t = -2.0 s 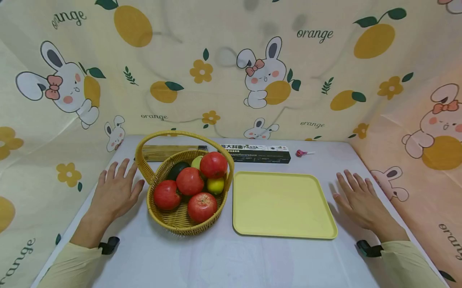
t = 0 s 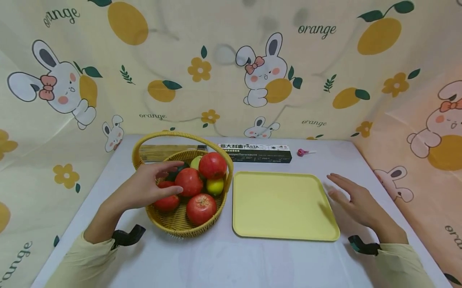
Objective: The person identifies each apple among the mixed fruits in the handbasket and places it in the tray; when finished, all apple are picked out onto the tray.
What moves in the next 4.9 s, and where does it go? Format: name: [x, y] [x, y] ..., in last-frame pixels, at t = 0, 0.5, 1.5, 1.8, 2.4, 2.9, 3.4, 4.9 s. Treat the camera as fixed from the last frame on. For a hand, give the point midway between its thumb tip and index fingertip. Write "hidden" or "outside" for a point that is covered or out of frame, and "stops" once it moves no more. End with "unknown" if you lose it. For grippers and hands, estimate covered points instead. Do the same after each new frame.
red apple with stem: [189, 182] [189, 183] [190, 182] [186, 179] [249, 187] [313, 171] [313, 170] [302, 183]
left hand: [188, 177] [197, 176] [197, 178] [194, 178] [253, 184] [316, 170] [318, 168] [314, 179]
right hand: [332, 184] [325, 186] [321, 186] stops

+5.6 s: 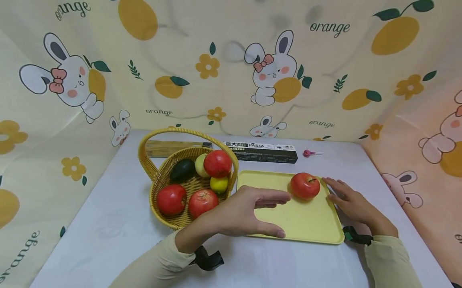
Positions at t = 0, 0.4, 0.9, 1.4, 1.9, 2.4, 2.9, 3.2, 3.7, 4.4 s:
red apple: [172, 200] [172, 200] [172, 200] [177, 196] [179, 194] [182, 188] [223, 194] [252, 197] [295, 200] [295, 175]
left hand: [291, 214] [233, 208] [181, 200] [184, 196] [185, 192] [190, 186] [228, 193] [255, 195] [298, 197] [300, 172]

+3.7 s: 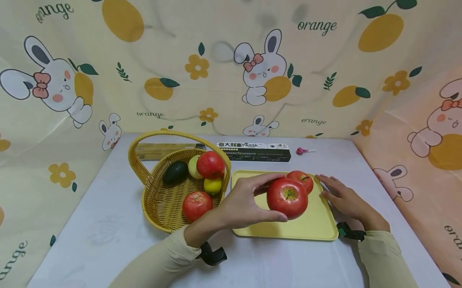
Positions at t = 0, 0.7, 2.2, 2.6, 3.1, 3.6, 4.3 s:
red apple: [287, 198] [287, 173] [272, 179] stops
left hand: [291, 195] [293, 170] [276, 177] [285, 199] [240, 208] [196, 197] [204, 203]

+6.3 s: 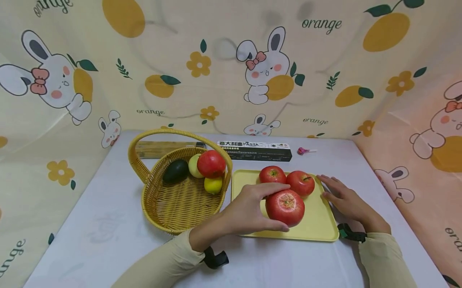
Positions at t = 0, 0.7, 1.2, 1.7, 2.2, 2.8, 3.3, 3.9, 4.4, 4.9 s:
red apple with pale patch: [285, 208] [302, 213] stops
red apple: [212, 164] [212, 164] [212, 164] [212, 164] [212, 164] [212, 164] [212, 171] [207, 170] [204, 177] [254, 198]
left hand: [294, 208] [310, 212] [309, 211] [282, 219] [223, 199] [216, 171] [219, 171] [215, 170] [209, 178] [257, 195]

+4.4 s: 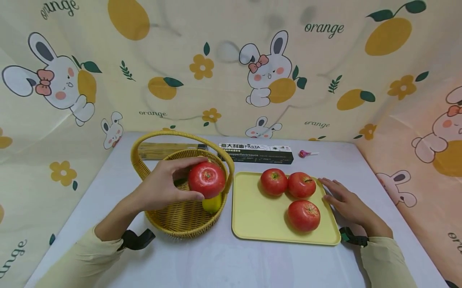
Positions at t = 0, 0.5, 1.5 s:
red apple: [206, 179] [255, 201] [275, 210]
left hand: [211, 180] [259, 197] [282, 205]

